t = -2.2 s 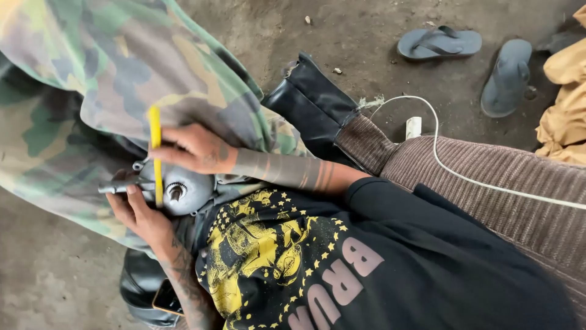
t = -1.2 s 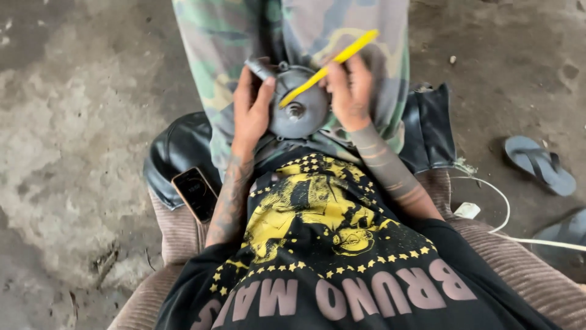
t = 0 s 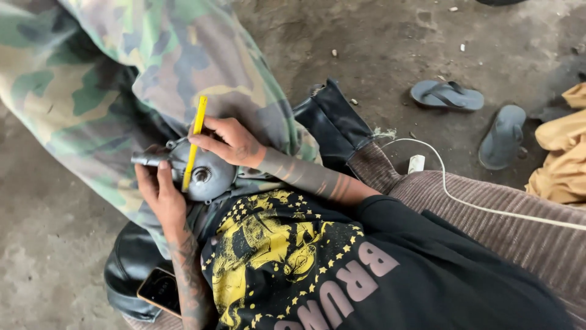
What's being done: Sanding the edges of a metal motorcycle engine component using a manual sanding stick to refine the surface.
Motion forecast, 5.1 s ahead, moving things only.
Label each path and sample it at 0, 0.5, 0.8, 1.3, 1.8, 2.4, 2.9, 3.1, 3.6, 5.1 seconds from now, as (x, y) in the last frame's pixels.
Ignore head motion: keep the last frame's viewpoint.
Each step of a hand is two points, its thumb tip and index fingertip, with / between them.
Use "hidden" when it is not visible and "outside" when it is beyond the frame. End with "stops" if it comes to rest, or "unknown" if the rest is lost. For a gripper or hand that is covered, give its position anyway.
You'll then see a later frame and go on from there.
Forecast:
round metal engine cover: (201, 170) (202, 171) (200, 171) (199, 179) (197, 182) (192, 182) (188, 189) (184, 192) (188, 190) (199, 185)
yellow-handled brush: (195, 143) (204, 127) (201, 132) (201, 126) (205, 127) (200, 139) (201, 142) (205, 138) (207, 139) (219, 124)
left hand: (161, 160)/(151, 146) (162, 165)/(151, 152) (163, 165)/(148, 151) (155, 170)/(136, 156) (154, 171)/(136, 160) (156, 176)/(149, 161) (154, 183)/(147, 168) (151, 187)/(153, 181) (154, 184)/(147, 167) (146, 191)/(158, 162)
right hand: (189, 135)/(190, 135) (203, 119)/(199, 118) (202, 124)/(199, 121) (200, 120)/(198, 118) (203, 121)/(200, 119) (197, 137)/(197, 132) (203, 133)/(205, 133) (213, 124)/(202, 116) (207, 134)/(207, 133) (227, 107)/(220, 113)

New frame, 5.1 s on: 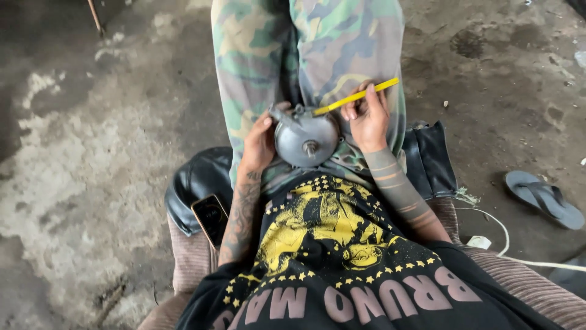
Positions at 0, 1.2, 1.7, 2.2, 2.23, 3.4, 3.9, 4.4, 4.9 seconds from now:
round metal engine cover: (307, 138) (329, 148) (330, 145) (341, 147) (339, 150) (340, 177) (341, 178) (320, 173) (295, 152)
yellow-handled brush: (355, 96) (340, 104) (360, 107) (379, 108) (378, 110) (398, 111) (398, 108) (361, 84) (336, 75)
left hand: (270, 118)/(286, 103) (324, 180)/(333, 180) (317, 168)/(326, 170) (319, 166)/(319, 140) (320, 168)/(322, 144) (314, 192)/(321, 167) (306, 153)/(332, 164) (296, 133)/(341, 132) (264, 117)/(314, 122)
right hand: (373, 86)/(362, 88) (358, 109)/(346, 102) (372, 121)/(365, 100) (383, 126)/(382, 104) (380, 128)/(380, 105) (397, 128)/(394, 127) (389, 123)/(393, 122) (355, 104)/(358, 101) (336, 92)/(345, 82)

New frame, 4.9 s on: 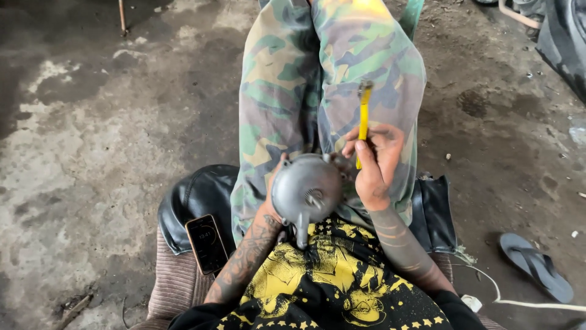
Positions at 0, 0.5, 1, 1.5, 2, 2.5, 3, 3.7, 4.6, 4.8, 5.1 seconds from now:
round metal engine cover: (308, 189) (299, 169) (297, 174) (284, 186) (289, 185) (288, 187) (289, 183) (291, 188) (312, 200) (308, 203) (303, 202)
yellow-handled brush: (363, 125) (315, 143) (312, 161) (301, 155) (303, 144) (311, 148) (306, 155) (324, 149) (365, 196) (365, 194) (350, 209)
left hand: (283, 150)/(331, 163) (267, 126)/(315, 126) (259, 134)/(306, 134) (258, 151)/(289, 148) (267, 155)/(293, 155) (269, 156)/(292, 158) (268, 147)/(293, 143) (282, 135)/(318, 141) (294, 159)/(328, 165) (285, 167)/(323, 176) (277, 170)/(308, 176)
right hand: (360, 140)/(371, 132) (322, 136)/(323, 155) (293, 158)/(326, 169) (278, 158)/(296, 159) (293, 139)/(304, 144) (289, 156)/(298, 157) (286, 162)/(299, 157) (292, 155)/(309, 151) (340, 197)/(352, 199) (334, 200)/(347, 201) (320, 221)/(335, 217)

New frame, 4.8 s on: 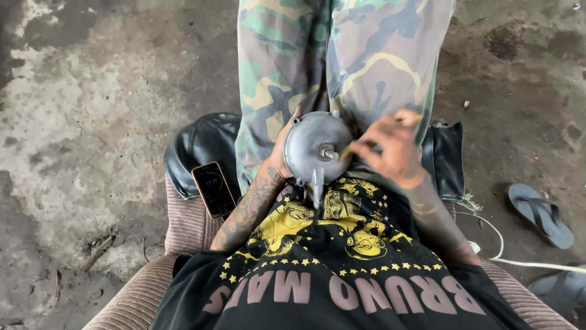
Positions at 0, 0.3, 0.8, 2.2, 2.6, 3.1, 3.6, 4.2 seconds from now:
round metal engine cover: (319, 148) (314, 146) (313, 145) (333, 126) stops
yellow-handled brush: (380, 137) (363, 153) (382, 139) (386, 133) (407, 120) (404, 121) (396, 124) (400, 121)
left hand: (295, 109)/(335, 118) (286, 112)/(319, 119) (282, 123)/(315, 121) (302, 91)/(339, 96) (302, 94)/(338, 98) (306, 99)/(337, 103) (303, 93)/(336, 98) (301, 92)/(335, 95)
right hand: (347, 143)/(360, 144) (332, 165)/(346, 161) (347, 147)/(364, 146) (356, 136)/(370, 139) (375, 120)/(388, 124) (374, 122)/(384, 126) (368, 124)/(378, 129) (373, 116)/(388, 122)

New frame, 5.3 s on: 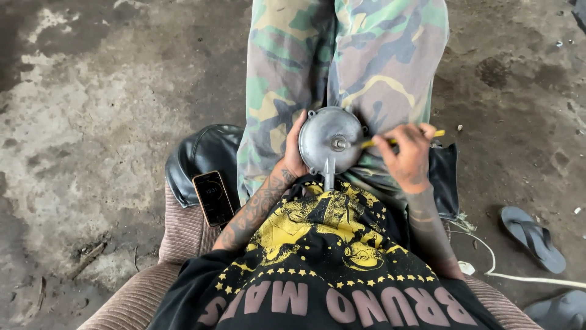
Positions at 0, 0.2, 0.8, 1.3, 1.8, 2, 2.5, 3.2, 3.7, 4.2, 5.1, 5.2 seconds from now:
yellow-handled brush: (398, 139) (394, 139) (394, 139) (393, 143) (389, 145) (388, 146) (387, 147) (393, 143) (388, 147) (378, 151) (381, 147) (389, 143)
right hand: (372, 136)/(385, 139) (367, 138)/(380, 141) (371, 134)/(384, 140) (369, 137)/(379, 147) (368, 141)/(376, 150) (368, 140)/(375, 151) (365, 142)/(373, 151) (372, 137)/(377, 150) (364, 144)/(371, 151) (354, 149)/(362, 155) (362, 143)/(368, 150) (373, 135)/(377, 146)

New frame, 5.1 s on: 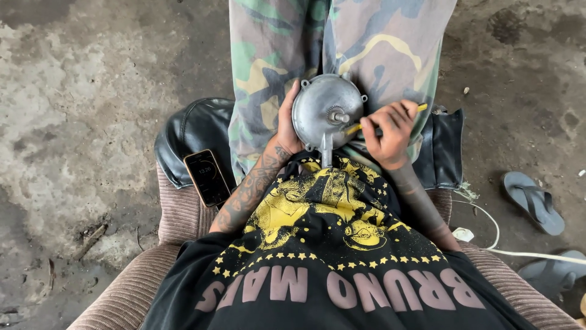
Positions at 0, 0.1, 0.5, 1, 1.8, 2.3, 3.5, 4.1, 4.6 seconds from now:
right hand: (361, 116)/(368, 124) (373, 106)/(378, 118) (371, 109)/(377, 119) (376, 107)/(377, 119) (365, 114)/(372, 124) (366, 116)/(372, 126) (375, 108)/(378, 122) (375, 105)/(377, 120) (365, 109)/(372, 121)

